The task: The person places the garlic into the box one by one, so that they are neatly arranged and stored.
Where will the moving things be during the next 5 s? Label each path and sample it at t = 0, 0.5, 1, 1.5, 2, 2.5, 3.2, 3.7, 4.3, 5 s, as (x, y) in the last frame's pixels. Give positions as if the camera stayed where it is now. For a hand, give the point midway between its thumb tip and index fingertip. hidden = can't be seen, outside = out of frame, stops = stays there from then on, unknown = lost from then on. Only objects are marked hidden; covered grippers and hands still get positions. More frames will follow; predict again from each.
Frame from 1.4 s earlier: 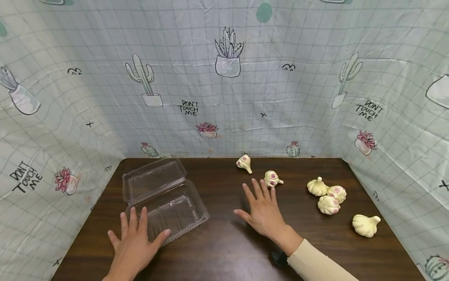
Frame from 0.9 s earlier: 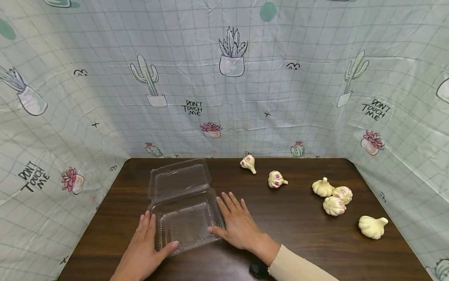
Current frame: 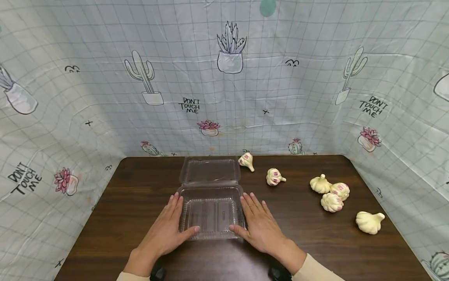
left hand: (192, 209) (190, 204) (182, 202) stops

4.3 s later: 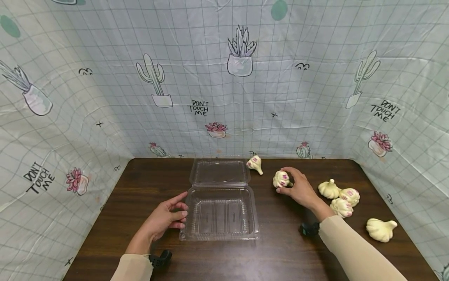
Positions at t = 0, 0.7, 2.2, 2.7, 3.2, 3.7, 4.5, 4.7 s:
garlic bulb with purple marks: (281, 180) (278, 183) (269, 185) (264, 187) (252, 187) (237, 191) (212, 201) (211, 204)
right hand: (280, 178) (276, 183) (270, 182) (266, 184) (254, 183) (237, 185) (212, 195) (211, 199)

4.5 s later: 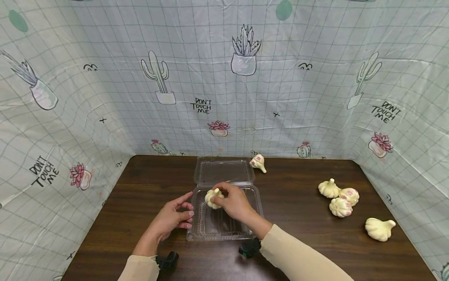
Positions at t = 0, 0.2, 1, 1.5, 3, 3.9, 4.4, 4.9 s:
garlic bulb with purple marks: (213, 198) (212, 201) (211, 204) (206, 205) (217, 199) stops
right hand: (214, 193) (212, 196) (213, 200) (210, 202) (237, 186) (264, 159) (260, 157) (259, 158)

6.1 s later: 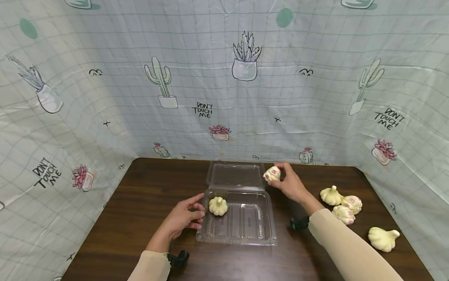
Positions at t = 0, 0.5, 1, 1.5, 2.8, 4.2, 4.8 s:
garlic bulb with purple marks: (272, 175) (275, 177) (278, 176) (279, 179) (263, 192) (240, 214) (233, 223)
right hand: (273, 173) (274, 175) (276, 172) (278, 178) (264, 186) (241, 209) (232, 219)

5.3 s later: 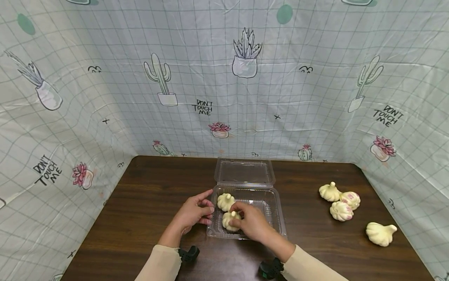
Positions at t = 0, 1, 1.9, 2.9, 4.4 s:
right hand: (231, 217) (226, 218) (231, 210) (272, 191) (341, 205)

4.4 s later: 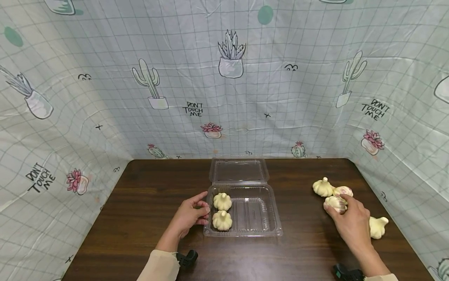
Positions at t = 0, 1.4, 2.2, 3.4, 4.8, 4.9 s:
garlic bulb with purple marks: (335, 205) (321, 203) (318, 197) (314, 199) (307, 197) (307, 197)
right hand: (334, 199) (319, 201) (316, 194) (308, 196) (306, 193) (306, 193)

